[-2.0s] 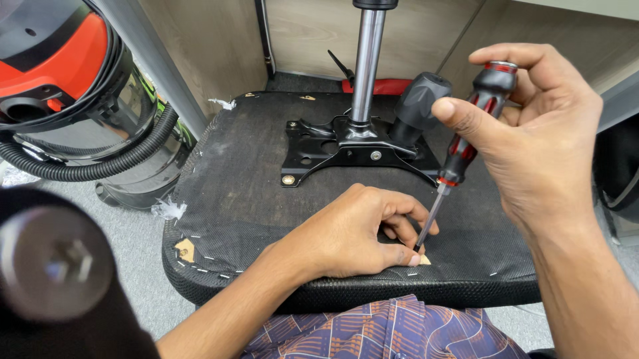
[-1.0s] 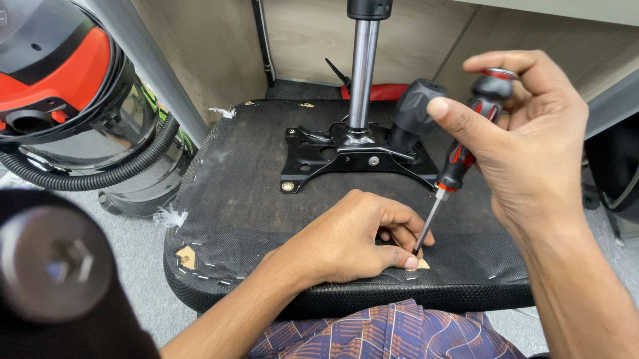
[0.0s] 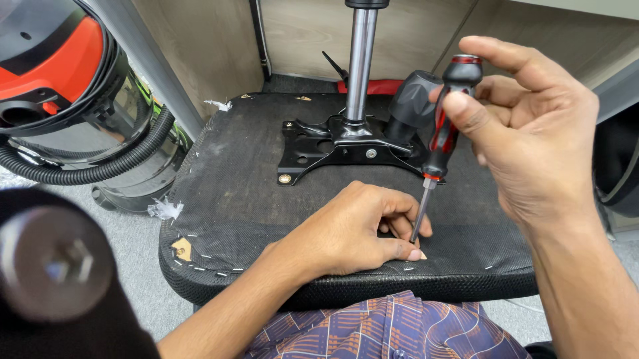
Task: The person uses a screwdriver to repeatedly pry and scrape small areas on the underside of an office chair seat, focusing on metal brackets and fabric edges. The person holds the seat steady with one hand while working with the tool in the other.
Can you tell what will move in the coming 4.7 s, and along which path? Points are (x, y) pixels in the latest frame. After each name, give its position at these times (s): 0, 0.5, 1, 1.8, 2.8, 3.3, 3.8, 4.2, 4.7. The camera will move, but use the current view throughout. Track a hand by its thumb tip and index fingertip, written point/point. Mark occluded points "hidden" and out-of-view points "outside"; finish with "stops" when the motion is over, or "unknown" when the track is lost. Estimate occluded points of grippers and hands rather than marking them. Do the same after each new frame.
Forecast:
red and black screwdriver: (440, 149) (455, 152) (450, 151) (456, 153) (444, 151) (443, 151) (431, 156) (444, 156) (435, 150)
right hand: (449, 108)/(470, 55) (454, 110)/(479, 70) (473, 101)/(478, 61) (441, 106)/(491, 57) (453, 103)/(463, 64) (472, 92)/(473, 43) (416, 116)/(440, 61) (455, 89)/(474, 65) (446, 92)/(444, 45)

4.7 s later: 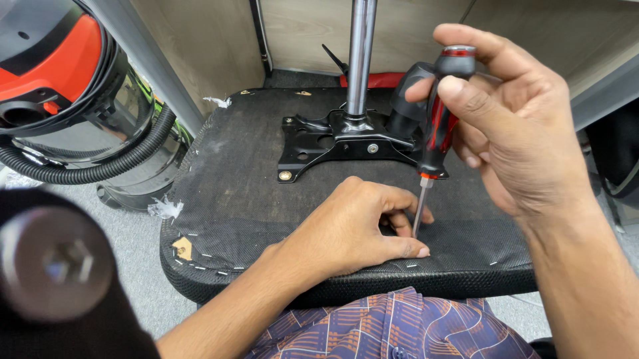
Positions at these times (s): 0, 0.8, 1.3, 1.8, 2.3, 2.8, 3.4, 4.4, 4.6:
left hand: (425, 255)/(425, 222) (419, 258)/(432, 227) (416, 254)/(412, 232) (419, 257)/(412, 232) (416, 257)/(409, 234) (415, 254)/(411, 226) (416, 254)/(409, 231) (420, 254)/(414, 234) (423, 255)/(427, 216)
right hand: (447, 82)/(444, 33) (421, 80)/(460, 55) (455, 74)/(435, 30) (446, 86)/(438, 41) (471, 72)/(454, 44) (461, 62)/(448, 42) (460, 85)/(460, 41) (447, 81)/(439, 63) (449, 78)/(446, 66)

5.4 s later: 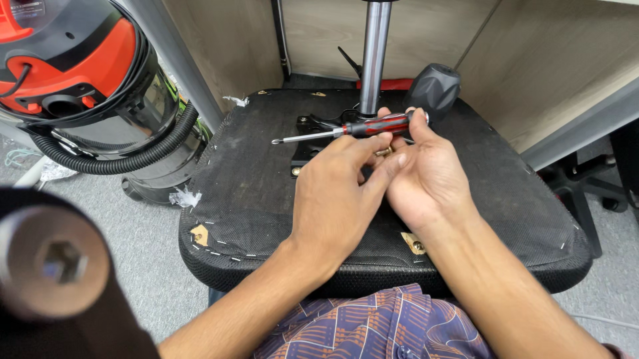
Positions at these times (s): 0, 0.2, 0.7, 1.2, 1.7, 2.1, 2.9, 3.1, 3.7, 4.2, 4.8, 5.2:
red and black screwdriver: (351, 130) (340, 136) (402, 108) (394, 105) (414, 101) (424, 104) (415, 104) (415, 103) (421, 102) (431, 102) stops
small brass screw: (382, 153) hidden hidden hidden (296, 225) (305, 235) (298, 240) (302, 230) (304, 233) (305, 228) (306, 235) (305, 235)
left hand: (402, 162)/(387, 142) (378, 155)/(368, 157) (324, 179)/(328, 180) (303, 214)/(305, 203) (302, 233)/(297, 219) (305, 243)/(311, 226) (310, 248)/(316, 225) (316, 241)/(318, 197) (305, 239)/(320, 223) (309, 235)/(314, 213) (318, 248)/(321, 214) (308, 238)/(311, 219)
right hand: (424, 115)/(399, 119) (405, 115)/(388, 121) (441, 36)/(425, 26) (390, 36)/(395, 21) (455, 37)/(442, 28) (480, 29)/(452, 35) (448, 25)/(431, 27) (454, 23)/(437, 16) (469, 21)/(444, 23) (484, 22)/(460, 32) (473, 21)/(457, 33) (465, 32)/(454, 29)

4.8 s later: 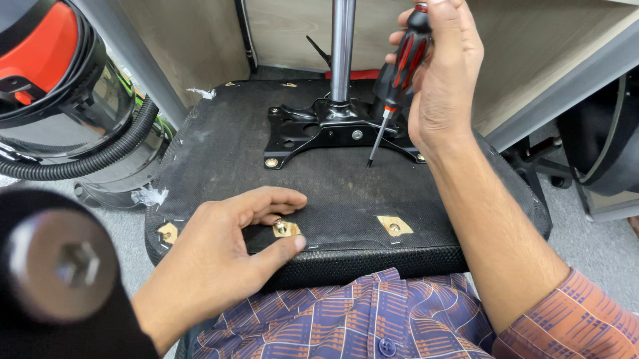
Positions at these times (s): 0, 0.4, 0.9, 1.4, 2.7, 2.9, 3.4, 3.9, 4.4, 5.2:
red and black screwdriver: (397, 85) (393, 87) (389, 83) (343, 101) (257, 129) (273, 126) (267, 130) (243, 127) (277, 129) (264, 133)
small brass screw: (281, 226) (280, 226) (278, 226) (282, 227) (279, 222) (283, 223) (275, 223) (273, 223) (279, 229) (270, 234)
left hand: (293, 238)/(296, 204) (283, 228)/(286, 210) (279, 233)/(293, 191) (287, 241)/(273, 183) (297, 241)/(297, 218) (286, 240)/(288, 210) (286, 236)/(291, 205) (280, 235)/(284, 211) (281, 239)/(291, 214) (285, 250)/(290, 221)
right hand: (432, 2)/(418, 15) (426, 13)/(415, 11) (421, 8)/(409, 5) (361, 12)/(352, 1) (241, 23)/(223, 12) (237, 30)/(242, 13) (268, 18)/(249, 13) (230, 36)/(221, 11) (246, 24)/(262, 7) (244, 28)/(246, 18)

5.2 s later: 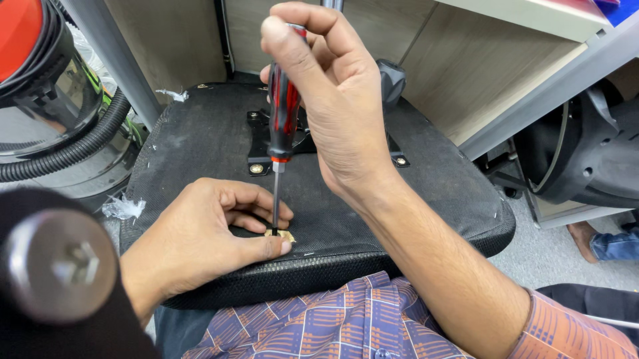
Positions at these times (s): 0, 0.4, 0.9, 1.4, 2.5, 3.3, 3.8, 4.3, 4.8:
red and black screwdriver: (283, 132) (291, 128) (283, 126) (296, 128) (306, 129) (293, 124) (291, 126) (293, 127) (300, 125)
small brass screw: (275, 234) (281, 230) (281, 228) (287, 227) (285, 223) stops
left hand: (291, 249)/(293, 221) (289, 240)/(301, 217) (294, 236)/(302, 209) (305, 233)/(306, 208) (293, 237)/(280, 222) (297, 230)/(301, 209) (298, 234)/(295, 208) (293, 236)/(293, 213) (294, 233)/(297, 202)
right hand: (276, 32)/(271, 24) (290, 31)/(275, 16) (285, 36)/(283, 16) (268, 39)/(284, 1) (281, 42)/(292, 21) (315, 31)/(300, 23) (300, 47)/(294, 20) (274, 36)/(282, 8) (313, 30)/(308, 23)

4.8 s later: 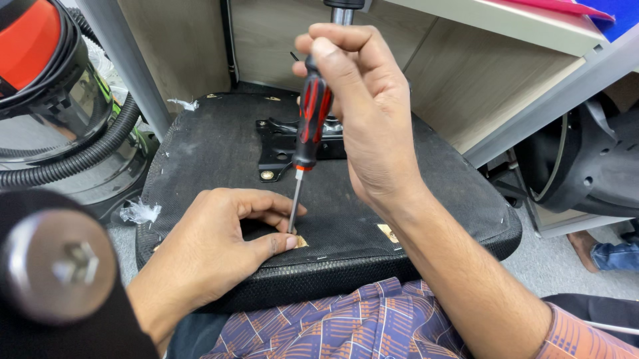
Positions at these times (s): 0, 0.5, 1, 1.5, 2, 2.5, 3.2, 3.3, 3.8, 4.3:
red and black screwdriver: (308, 140) (301, 141) (310, 142) (302, 140) (299, 138) (296, 138) (315, 142) (302, 140) (296, 138) (293, 137)
left hand: (299, 245)/(301, 213) (293, 246)/(289, 219) (296, 245)/(297, 219) (294, 241)/(293, 211) (294, 241)/(291, 215) (297, 242)/(292, 220) (300, 241)/(299, 215) (297, 239)/(297, 216) (298, 241)/(299, 212) (293, 242)/(295, 219)
right hand: (321, 51)/(316, 43) (318, 58)/(316, 41) (303, 57)/(309, 34) (339, 51)/(311, 46) (315, 51)/(307, 35) (292, 57)/(291, 31) (282, 89)/(301, 34) (294, 85)/(299, 28) (290, 97)/(293, 35) (290, 98)/(296, 35)

